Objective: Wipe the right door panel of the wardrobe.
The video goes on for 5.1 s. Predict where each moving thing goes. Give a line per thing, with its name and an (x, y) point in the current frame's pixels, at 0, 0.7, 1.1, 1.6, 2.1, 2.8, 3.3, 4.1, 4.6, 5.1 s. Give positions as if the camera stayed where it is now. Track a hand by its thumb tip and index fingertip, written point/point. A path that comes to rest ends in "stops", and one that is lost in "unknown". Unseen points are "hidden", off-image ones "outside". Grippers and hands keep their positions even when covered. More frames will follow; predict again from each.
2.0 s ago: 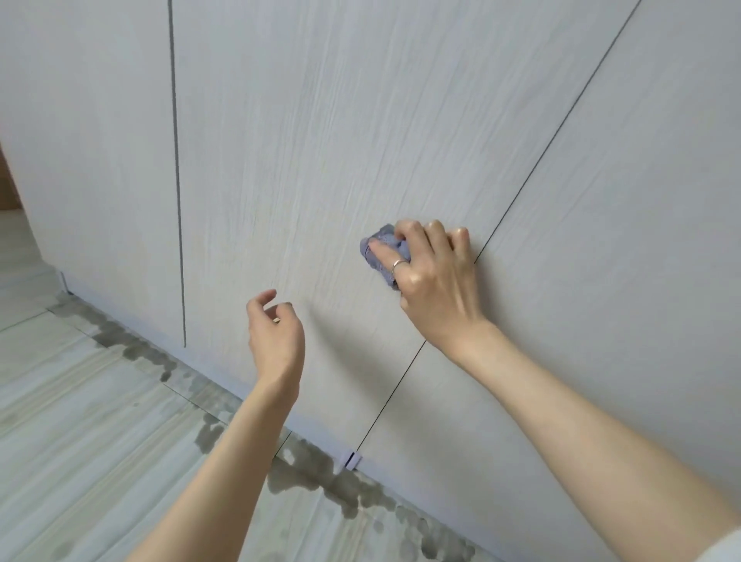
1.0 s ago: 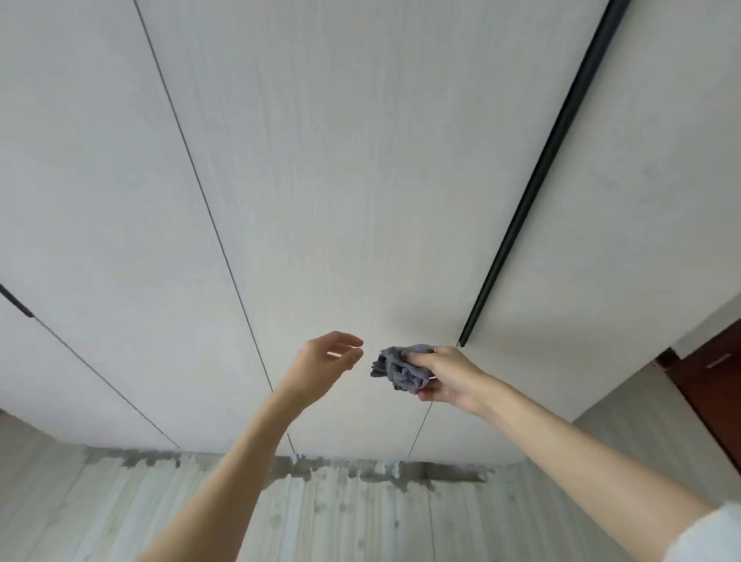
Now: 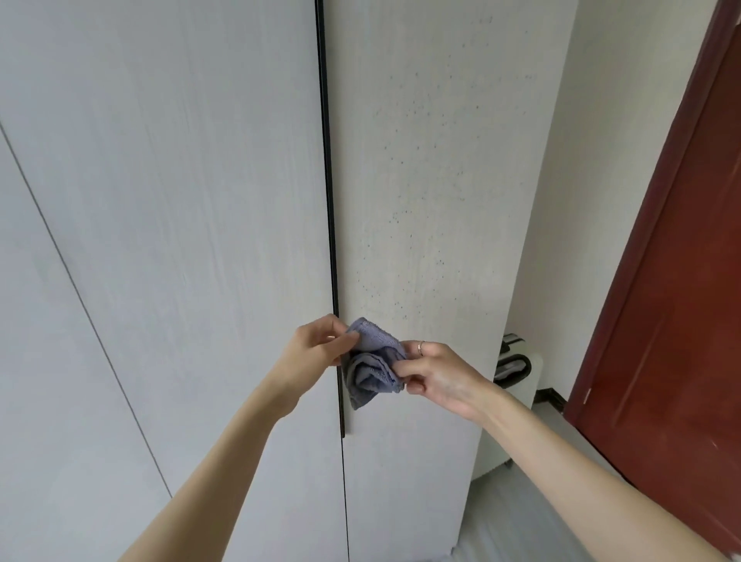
purple-grey cleaning cloth: (373, 363) (449, 331) (430, 292) (427, 280) (426, 162) outside outside outside outside outside
left hand: (356, 332)/(352, 345) (419, 272)/(417, 278) (434, 288)/(426, 285) (422, 275)/(425, 266) (426, 140)/(426, 145) outside outside stops
right hand: (390, 375)/(385, 362) (449, 306)/(443, 294) (435, 271)/(435, 258) (427, 260)/(433, 255) (431, 156)/(418, 158) outside outside outside outside outside

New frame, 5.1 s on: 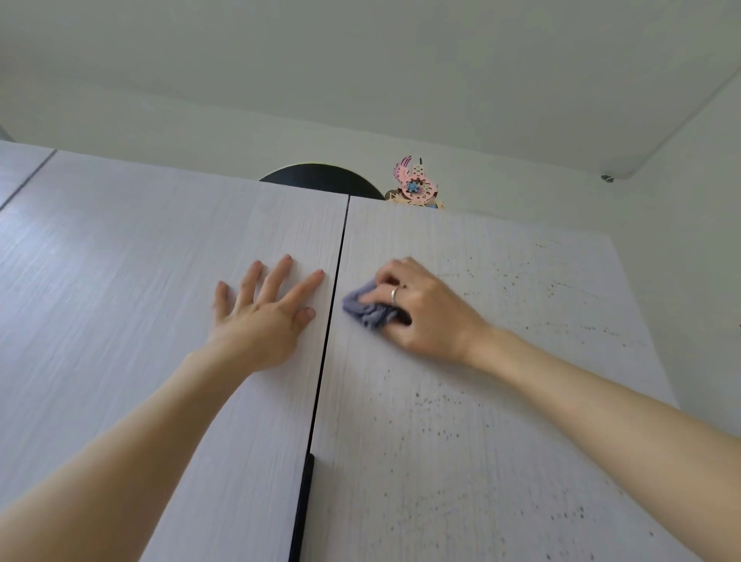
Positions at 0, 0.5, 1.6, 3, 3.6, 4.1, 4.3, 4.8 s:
purple-grey cleaning cloth: (370, 306) (425, 306) (515, 265) (588, 244) (635, 355) (591, 286) (572, 371) (574, 332)
left hand: (308, 300)/(318, 263) (306, 294)/(318, 262) (306, 290)/(317, 255) (316, 291)/(314, 256) (310, 330)/(308, 290) (309, 341)/(307, 300) stops
right hand: (378, 323)/(365, 304) (436, 316)/(422, 305) (542, 280)/(514, 260) (603, 259)/(585, 226) (644, 364)/(626, 341) (610, 298)/(593, 268) (584, 385)/(559, 353) (583, 348)/(567, 314)

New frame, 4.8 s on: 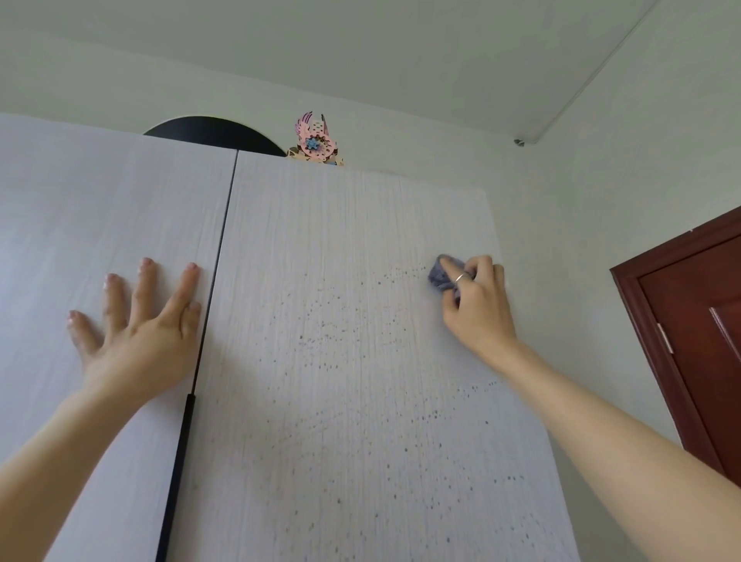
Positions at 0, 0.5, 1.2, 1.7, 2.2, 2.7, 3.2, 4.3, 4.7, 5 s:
purple-grey cleaning cloth: (446, 275) (429, 255) (324, 326) (314, 365) (256, 361) (240, 341) (235, 254) (269, 372) (287, 432) (302, 423)
left hand: (193, 297)/(192, 259) (193, 297)/(190, 259) (192, 298)/(191, 261) (191, 300)/(192, 261) (181, 311)/(185, 268) (172, 324)/(175, 277) (168, 327)/(174, 279) (131, 425)/(134, 365) (134, 426)/(138, 367) (128, 428)/(134, 368)
right hand: (451, 288)/(442, 260) (431, 260)/(437, 233) (322, 333)/(311, 303) (313, 375)/(302, 340) (252, 378)/(244, 348) (238, 360)/(222, 336) (239, 256)/(231, 227) (283, 382)/(263, 357) (308, 441)/(287, 418) (320, 432)/(302, 410)

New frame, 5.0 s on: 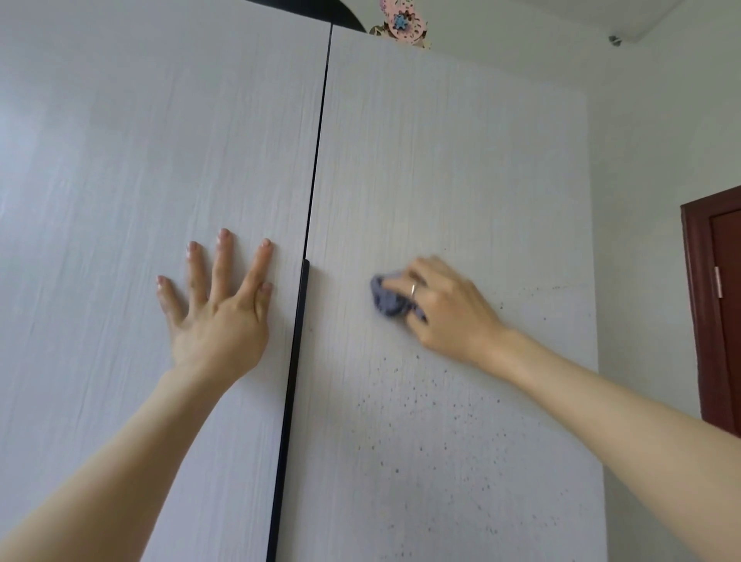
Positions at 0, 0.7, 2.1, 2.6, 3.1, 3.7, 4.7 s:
purple-grey cleaning cloth: (394, 297) (435, 326) (510, 226) (527, 259) (550, 325) (569, 360) (577, 351)
left hand: (262, 279)/(261, 234) (266, 280)/(259, 235) (273, 292)/(267, 248) (305, 293)/(276, 254) (308, 294)/(276, 254) (307, 292)/(277, 256) (302, 301)/(275, 265)
right hand: (411, 303)/(391, 288) (448, 333)/(422, 312) (532, 236)/(508, 205) (551, 279)/(524, 254) (561, 345)/(554, 321) (581, 387)/(560, 344) (597, 378)/(579, 337)

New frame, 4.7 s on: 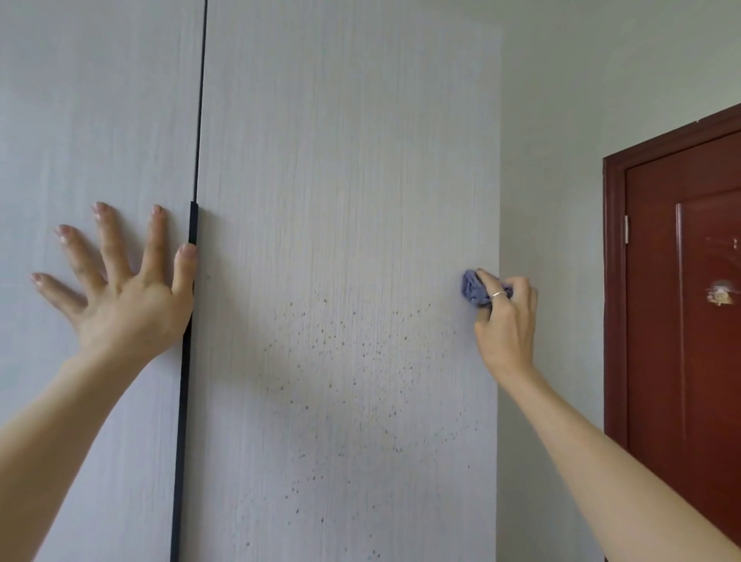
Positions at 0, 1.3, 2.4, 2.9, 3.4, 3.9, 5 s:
purple-grey cleaning cloth: (479, 289) (415, 361) (378, 265) (334, 263) (265, 264) (236, 212) (261, 342)
left hand: (190, 246)/(161, 208) (189, 258)/(163, 217) (183, 270)/(160, 225) (184, 271)/(157, 225) (181, 274)/(154, 224) (178, 281)/(151, 230) (170, 352)/(144, 300)
right hand: (494, 312)/(481, 276) (418, 359)/(406, 335) (384, 284)/(382, 240) (340, 287)/(335, 243) (270, 284)/(266, 244) (249, 236)/(234, 202) (271, 345)/(256, 318)

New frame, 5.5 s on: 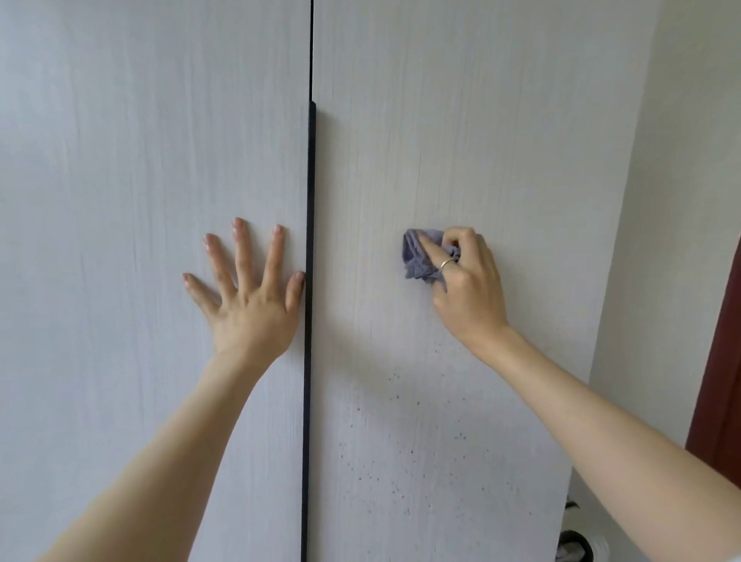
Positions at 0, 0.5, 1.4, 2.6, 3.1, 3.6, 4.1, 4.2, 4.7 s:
purple-grey cleaning cloth: (426, 255) (451, 284) (531, 253) (572, 350) (572, 359) (562, 377) (537, 384) (513, 444) (463, 447)
left hand: (299, 273)/(272, 225) (299, 276)/(273, 230) (297, 278)/(273, 236) (297, 306)/(277, 267) (304, 329)/(277, 292) (302, 348)/(278, 311) stops
right hand: (444, 263)/(421, 231) (465, 290)/(446, 263) (547, 277)/(534, 244) (586, 377)/(574, 352) (581, 383)/(573, 358) (570, 405)/(561, 371) (545, 414)/(536, 377) (523, 468)/(511, 429) (472, 460)/(469, 443)

